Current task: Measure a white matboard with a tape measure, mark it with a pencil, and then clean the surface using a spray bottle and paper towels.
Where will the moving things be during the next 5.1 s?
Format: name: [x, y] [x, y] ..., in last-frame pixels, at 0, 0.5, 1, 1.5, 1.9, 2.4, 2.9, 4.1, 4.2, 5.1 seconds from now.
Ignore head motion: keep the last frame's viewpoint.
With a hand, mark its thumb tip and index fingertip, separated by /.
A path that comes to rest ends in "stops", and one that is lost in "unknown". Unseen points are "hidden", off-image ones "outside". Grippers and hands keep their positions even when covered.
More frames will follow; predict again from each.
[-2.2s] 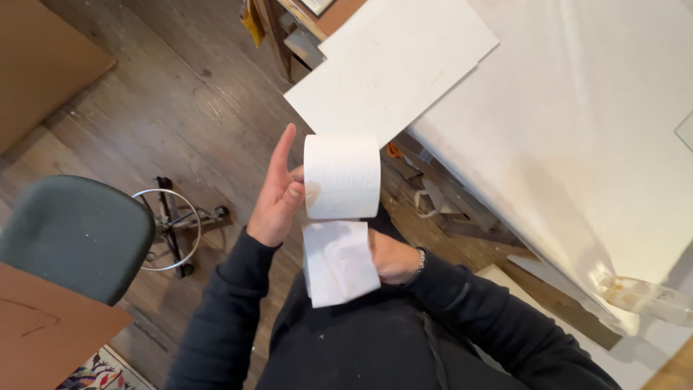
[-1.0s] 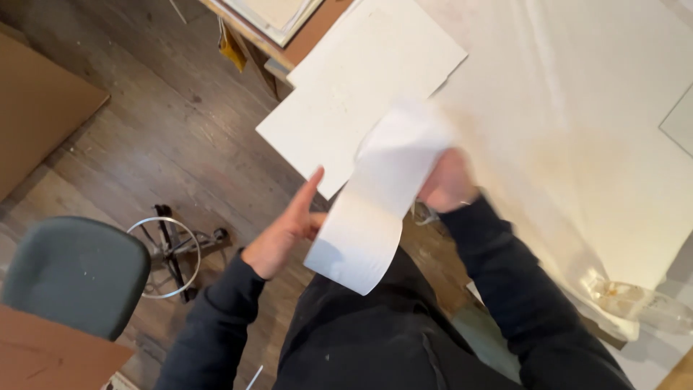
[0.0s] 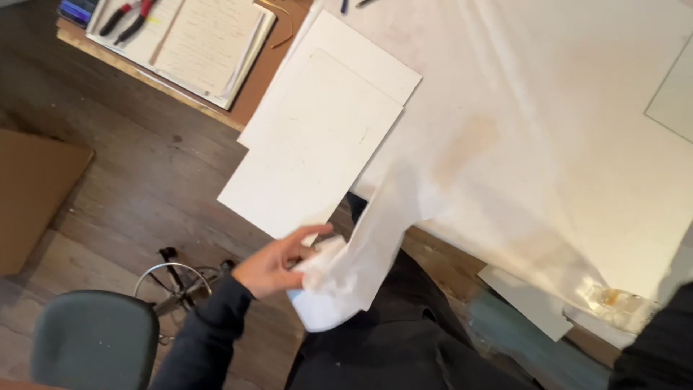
white paper towel roll: [330, 292] [487, 90] [498, 105] stops
crumpled paper towel wad: [373, 297] [421, 309] [426, 299] [358, 129] [354, 137] [314, 204] [294, 249] [325, 140] [275, 220] [321, 97]
long narrow white matboard: [311, 149] [311, 149] [311, 149] [311, 149] [303, 176] [303, 171] [302, 176] [308, 173] [311, 174] [311, 182]
left hand: [315, 278]/[332, 220] [465, 92]/[509, 74] [374, 109]/[387, 91] [248, 259]/[248, 249] [262, 254]/[262, 250] [261, 254]/[261, 251] [260, 252]/[260, 250] [261, 258]/[252, 242] [263, 260]/[255, 243] [287, 271]/[284, 256]
right hand: [501, 160]/[493, 149] [410, 287]/[413, 282] [432, 285]/[424, 279] [377, 129]/[368, 122] [362, 149]/[360, 130] [327, 222]/[313, 211] [316, 245]/[305, 237] [334, 152]/[329, 149] [299, 220]/[292, 218] [325, 91]/[330, 62]

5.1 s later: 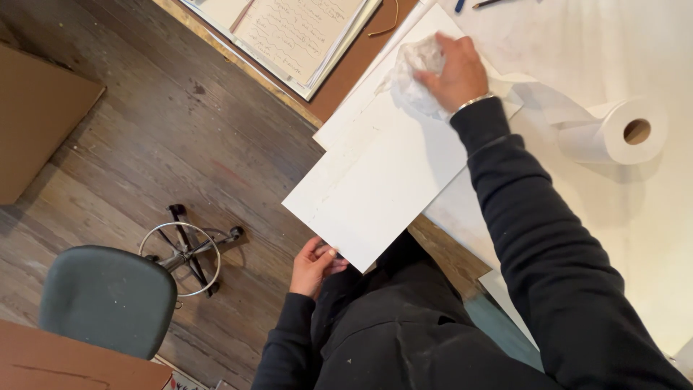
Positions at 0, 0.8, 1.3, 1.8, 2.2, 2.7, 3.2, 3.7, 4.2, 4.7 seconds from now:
crumpled paper towel wad: [417, 76] [285, 230] [411, 80] [402, 76] [260, 278] [394, 113] [431, 139] [332, 277] [321, 234] [397, 178]
long narrow white matboard: [384, 168] [383, 158] [384, 164] [382, 157] [382, 150] [371, 146] [378, 154] [363, 157] [283, 228] [261, 278]
left hand: [332, 251]/[328, 233] [336, 254]/[323, 232] [342, 253]/[317, 224] [340, 248]/[316, 223] [322, 239]/[313, 221] [318, 242]/[320, 218] [303, 224]/[312, 214] [293, 209]/[301, 205] [178, 241]/[193, 237] [161, 308]/[175, 312]
right hand: [423, 70]/[439, 38] [299, 225]/[290, 217] [415, 100]/[403, 85] [404, 69]/[394, 61] [282, 265]/[263, 258] [401, 121]/[391, 113] [435, 141]/[426, 129] [342, 283]/[326, 280] [339, 246]/[320, 227] [403, 167]/[396, 155]

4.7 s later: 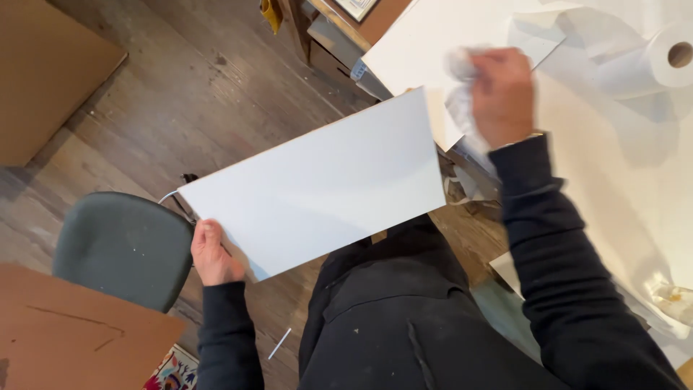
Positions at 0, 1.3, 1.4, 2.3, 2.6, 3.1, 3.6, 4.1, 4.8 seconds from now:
crumpled paper towel wad: [463, 92] [418, 217] [419, 219] [392, 168] [407, 177] [461, 278] [485, 312] [472, 265] [477, 128]
long narrow white matboard: [319, 182] [238, 231] [236, 235] [264, 263] [277, 256] [485, 223] [663, 232] [603, 105] [603, 105]
wide white matboard: [444, 38] [444, 38] [444, 38] [444, 38] [444, 38] [444, 38] [444, 38] [444, 38] [423, 100]
left hand: [206, 224]/[219, 231] [184, 288]/[196, 272] [186, 285]/[200, 270] [214, 272]/[229, 259] [214, 273]/[230, 260] [335, 211]/[343, 209] [504, 209]/[510, 203] [407, 123]/[407, 117] [393, 168]/[392, 165]
right hand: [472, 79]/[466, 66] [429, 199]/[415, 201] [427, 202]/[414, 204] [397, 154]/[390, 140] [412, 164]/[404, 153] [461, 266]/[458, 252] [493, 306]/[493, 296] [485, 257]/[483, 248] [492, 122]/[487, 106]

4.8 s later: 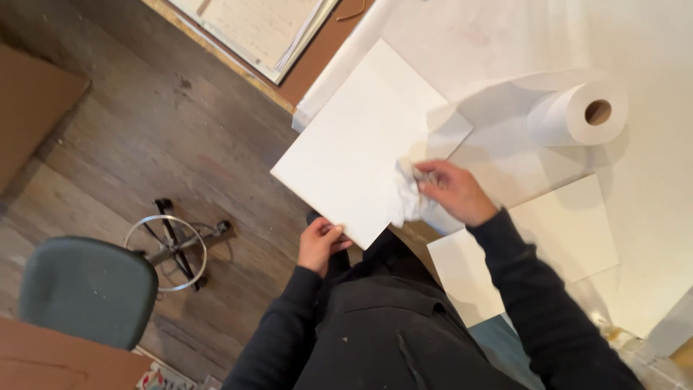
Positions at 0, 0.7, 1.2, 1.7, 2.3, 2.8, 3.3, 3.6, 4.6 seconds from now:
crumpled paper towel wad: [408, 192] [346, 139] [388, 53] [275, 212] [280, 252] [330, 182] [392, 65] [318, 262] [448, 92]
wide white matboard: [370, 143] [371, 130] [379, 134] [384, 138] [392, 138] [379, 129] [366, 132] [370, 131] [364, 125]
left hand: [338, 225]/[338, 220] [305, 193]/[305, 180] [351, 222]/[336, 195] [340, 221]/[346, 206] [358, 224]/[350, 207] [329, 207]/[322, 186] [295, 189]/[299, 178] [299, 185]/[303, 177] [306, 179]/[305, 173]
right hand: [422, 186]/[417, 168] [354, 138]/[353, 136] [397, 63]/[392, 54] [311, 171]/[299, 167] [289, 237]/[282, 232] [334, 178]/[322, 169] [400, 74]/[391, 67] [343, 246]/[333, 242] [455, 105]/[443, 98]

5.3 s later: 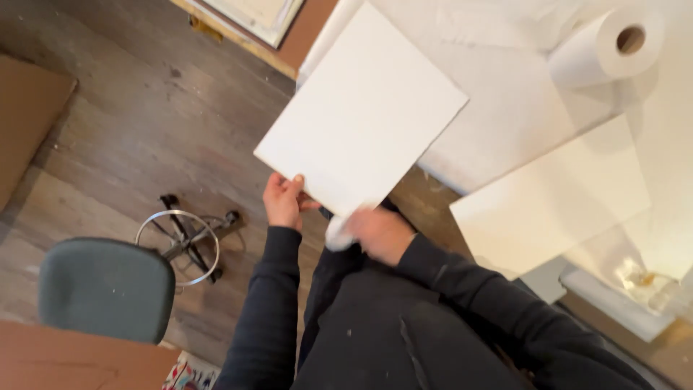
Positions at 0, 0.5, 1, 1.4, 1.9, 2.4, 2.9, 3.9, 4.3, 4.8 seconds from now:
crumpled paper towel wad: [341, 231] [419, 116] [328, 243] [445, 83] [366, 16] [246, 158] [307, 146] [346, 122] [348, 125] [477, 73]
wide white matboard: [362, 114] [350, 122] [354, 114] [347, 114] [358, 120] [364, 110] [371, 110] [279, 177] [291, 169] [338, 122]
left hand: [296, 178]/[295, 173] [292, 184]/[290, 182] [295, 183]/[293, 180] [298, 185]/[281, 169] [308, 187]/[281, 165] [307, 190]/[287, 172] [327, 191]/[313, 168] [259, 255]/[244, 239] [269, 241]/[255, 225] [306, 201]/[294, 181]
right hand: [366, 236]/[350, 230] [428, 124]/[410, 111] [352, 250]/[335, 248] [454, 97]/[448, 82] [370, 11]/[363, 6] [272, 160]/[268, 156] [316, 144]/[297, 130] [352, 110]/[333, 117] [356, 142]/[342, 111] [469, 82]/[478, 66]

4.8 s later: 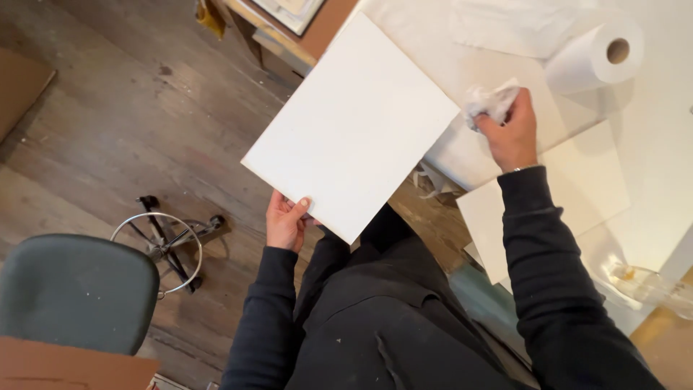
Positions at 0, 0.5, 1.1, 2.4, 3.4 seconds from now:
crumpled paper towel wad: [491, 104] [398, 172] [424, 149] [245, 215] [262, 186]
wide white matboard: [351, 128] [374, 128] [372, 127] [360, 131] [369, 130]
left hand: [307, 200]/[298, 178] [321, 194]/[317, 175] [312, 196]/[308, 176] [320, 221]/[299, 197] [319, 209]/[307, 189]
right hand: [482, 111]/[492, 97] [409, 181]/[409, 176] [430, 160]/[431, 158] [287, 192]/[280, 186] [266, 187]/[249, 174]

